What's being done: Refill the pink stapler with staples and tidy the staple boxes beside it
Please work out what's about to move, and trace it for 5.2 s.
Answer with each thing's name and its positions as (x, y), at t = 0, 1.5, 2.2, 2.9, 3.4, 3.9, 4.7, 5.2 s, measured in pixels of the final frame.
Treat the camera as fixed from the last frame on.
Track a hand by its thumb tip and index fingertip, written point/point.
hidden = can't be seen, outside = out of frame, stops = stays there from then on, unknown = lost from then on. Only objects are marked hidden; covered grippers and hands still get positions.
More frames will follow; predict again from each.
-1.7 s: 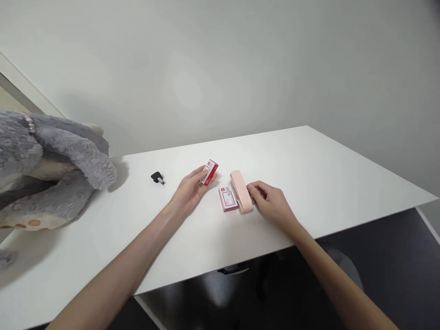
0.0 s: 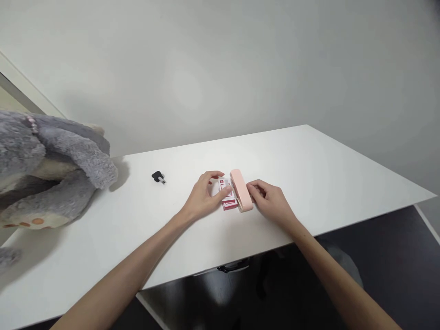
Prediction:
small black staple remover: (158, 176) (158, 176) (158, 176) (183, 176) (198, 176) (213, 184) (226, 182) (225, 182)
left hand: (230, 189)/(224, 177) (234, 212)/(229, 178) (208, 175)/(207, 164) (188, 177)/(192, 164) (203, 179)/(195, 175) (213, 190)/(212, 180) (219, 187)/(221, 185) (219, 188)/(223, 187)

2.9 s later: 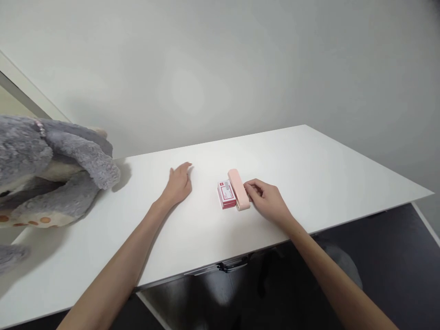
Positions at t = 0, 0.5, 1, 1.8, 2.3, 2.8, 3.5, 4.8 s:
small black staple remover: (182, 176) (197, 176) (211, 183) (224, 182) stops
left hand: (188, 178)/(191, 165) (202, 179)/(194, 175) (211, 189)/(210, 179) (217, 186)/(219, 185) (217, 188)/(221, 186) (214, 190)/(221, 185) (200, 175)/(202, 173) (183, 170)/(183, 166)
right hand: (246, 187)/(242, 191) (247, 186)/(242, 191) (247, 187)/(243, 191) (247, 187)/(243, 192) (246, 182)/(241, 186) (245, 185)/(239, 183) (217, 207)/(239, 174) (186, 205)/(196, 186)

